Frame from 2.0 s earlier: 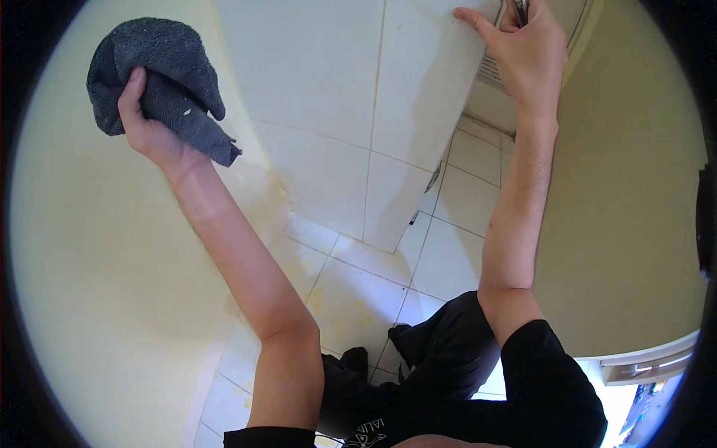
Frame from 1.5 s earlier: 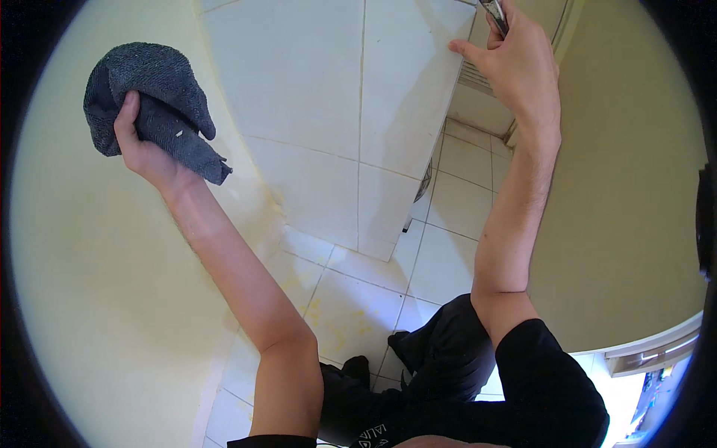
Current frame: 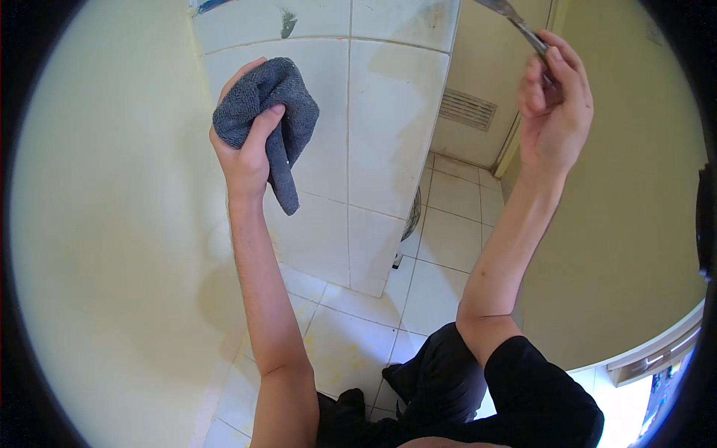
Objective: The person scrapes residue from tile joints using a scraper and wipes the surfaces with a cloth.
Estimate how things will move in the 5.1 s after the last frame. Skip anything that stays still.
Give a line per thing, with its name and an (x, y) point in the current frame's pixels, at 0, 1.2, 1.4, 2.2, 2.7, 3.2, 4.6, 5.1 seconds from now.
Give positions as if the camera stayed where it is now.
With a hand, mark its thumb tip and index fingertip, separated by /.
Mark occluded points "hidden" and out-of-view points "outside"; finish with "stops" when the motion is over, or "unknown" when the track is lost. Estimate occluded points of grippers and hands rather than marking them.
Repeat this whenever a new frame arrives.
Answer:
dark gray cloth: (272, 112) (284, 111) (286, 111) (283, 112) (274, 112) (273, 113) (292, 119) (282, 119)
metal scraper: (516, 20) (401, 32) (401, 32) (393, 32) (395, 35) (418, 26) (383, 45) (376, 45)
right hand: (556, 55)/(541, 26) (419, 45)/(416, 31) (418, 43)/(415, 30) (412, 46)/(411, 44) (424, 57)/(422, 81) (426, 63)/(418, 59) (384, 68)/(381, 35) (377, 64)/(378, 35)

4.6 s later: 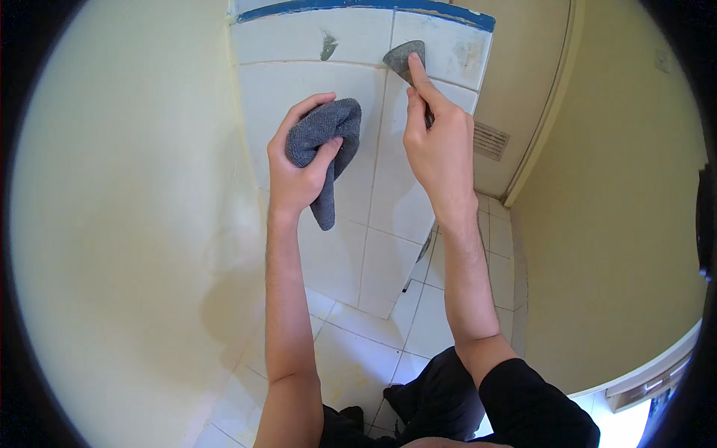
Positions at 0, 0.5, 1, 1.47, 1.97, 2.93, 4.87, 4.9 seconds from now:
metal scraper: (416, 78) (409, 78) (406, 75) (410, 81) (400, 84) (402, 85) (415, 73) (419, 76)
right hand: (416, 100)/(414, 68) (410, 97)/(411, 68) (411, 89)/(413, 73) (412, 101)/(414, 69) (405, 105)/(406, 74) (405, 99)/(407, 73) (434, 96)/(422, 70) (434, 96)/(425, 69)

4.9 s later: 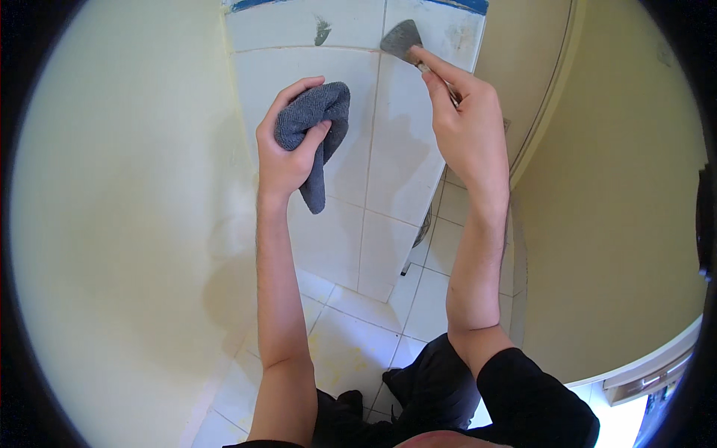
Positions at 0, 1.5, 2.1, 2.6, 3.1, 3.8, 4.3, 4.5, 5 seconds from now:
metal scraper: (416, 57) (426, 50) (432, 45) (427, 48) (422, 48) (422, 44) (487, 40) (469, 39) (427, 51)
right hand: (432, 77)/(422, 50) (443, 73)/(437, 52) (449, 70)/(444, 45) (442, 69)/(437, 40) (435, 72)/(432, 44) (438, 64)/(438, 42) (507, 72)/(503, 48) (497, 71)/(470, 37) (469, 86)/(413, 40)

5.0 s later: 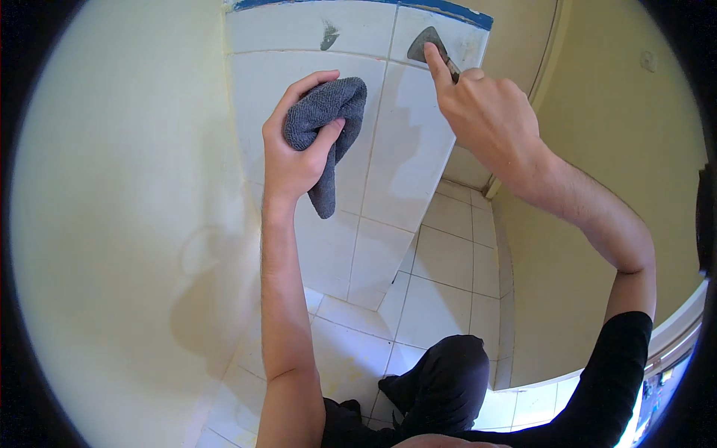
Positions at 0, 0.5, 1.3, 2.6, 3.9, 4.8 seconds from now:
dark gray cloth: (327, 121) (330, 120) (335, 117) (333, 118) (335, 116) (341, 104)
metal scraper: (443, 60) (444, 63) (439, 59) (438, 57) (441, 53) (573, 127)
right hand: (479, 97)/(430, 49) (476, 108)/(441, 54) (473, 108)/(467, 97) (465, 89)/(461, 88) (468, 76)/(464, 72) (555, 155)/(564, 111)

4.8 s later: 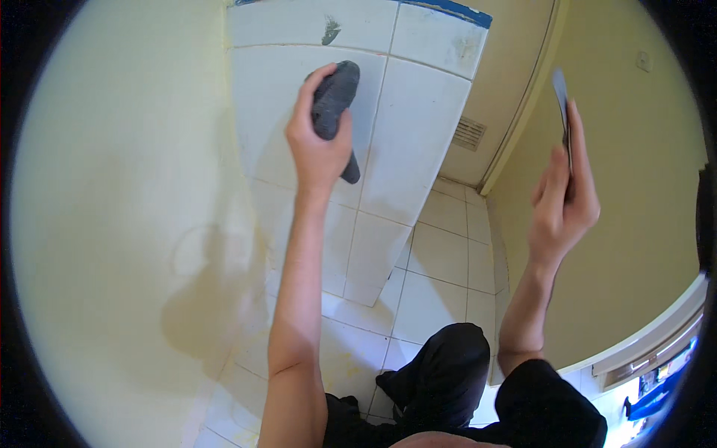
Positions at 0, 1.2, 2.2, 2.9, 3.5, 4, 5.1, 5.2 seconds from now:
dark gray cloth: (336, 101) (388, 120) (375, 119) (375, 119) (371, 118) hidden hidden hidden
metal scraper: (566, 123) (474, 160) (439, 139) (437, 136) (429, 140) (434, 137) stops
left hand: (344, 109)/(339, 74) (389, 139)/(401, 107) (377, 130)/(376, 98) stops
right hand: (548, 151)/(557, 108) (480, 193)/(478, 152) (443, 160)/(437, 126) (440, 152)/(434, 123) (434, 152)/(429, 124) (438, 153)/(433, 126) (443, 151)/(439, 125) (443, 149)/(439, 123)

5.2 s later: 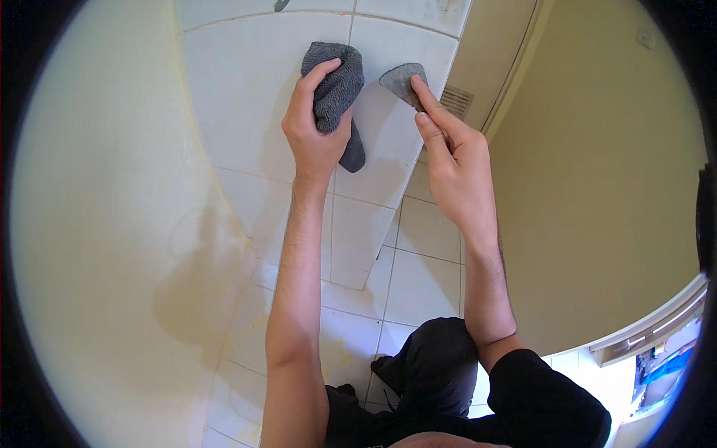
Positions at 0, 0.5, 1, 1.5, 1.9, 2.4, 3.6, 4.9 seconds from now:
dark gray cloth: hidden (392, 87) (352, 68) (419, 171) (453, 218) (352, 133) (356, 137) (358, 132)
metal scraper: (419, 104) (523, 110) (563, 182) (531, 173) (566, 209) (548, 204) (406, 190) (396, 193)
right hand: (426, 121)/(420, 91) (510, 147)/(512, 106) (553, 208)/(588, 163) (521, 195)/(553, 149) (550, 223)/(598, 188) (534, 225)/(582, 189) (405, 190)/(402, 221) (396, 186)/(405, 223)

